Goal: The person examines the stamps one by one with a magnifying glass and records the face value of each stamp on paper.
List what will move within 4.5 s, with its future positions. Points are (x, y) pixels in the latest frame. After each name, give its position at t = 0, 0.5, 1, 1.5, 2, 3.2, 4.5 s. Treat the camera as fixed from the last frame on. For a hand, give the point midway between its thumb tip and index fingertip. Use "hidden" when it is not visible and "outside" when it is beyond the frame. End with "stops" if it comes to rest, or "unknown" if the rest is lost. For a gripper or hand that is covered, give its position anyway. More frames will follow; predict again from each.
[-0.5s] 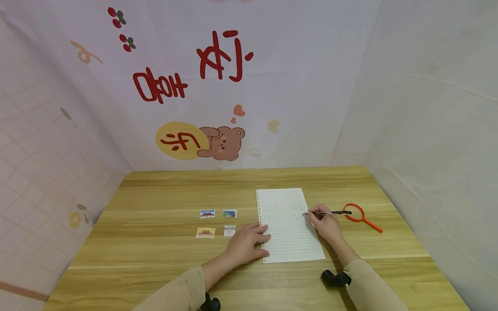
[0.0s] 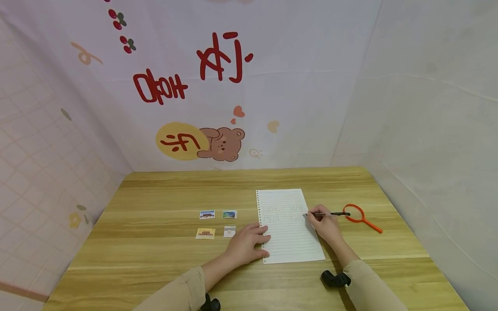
black pen: (327, 214) (328, 214) (326, 215) (329, 214) (327, 215) (330, 213) (333, 223)
right hand: (310, 217) (310, 216) (309, 218) (311, 217) (310, 219) (314, 218) (319, 212)

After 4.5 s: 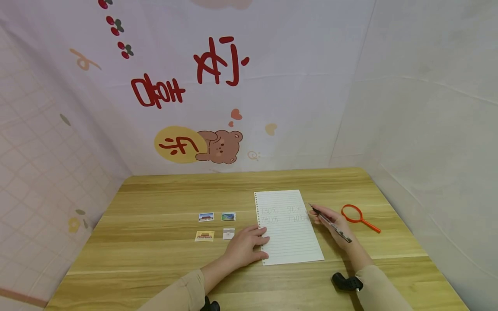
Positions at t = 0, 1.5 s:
right hand: (317, 212) (328, 215)

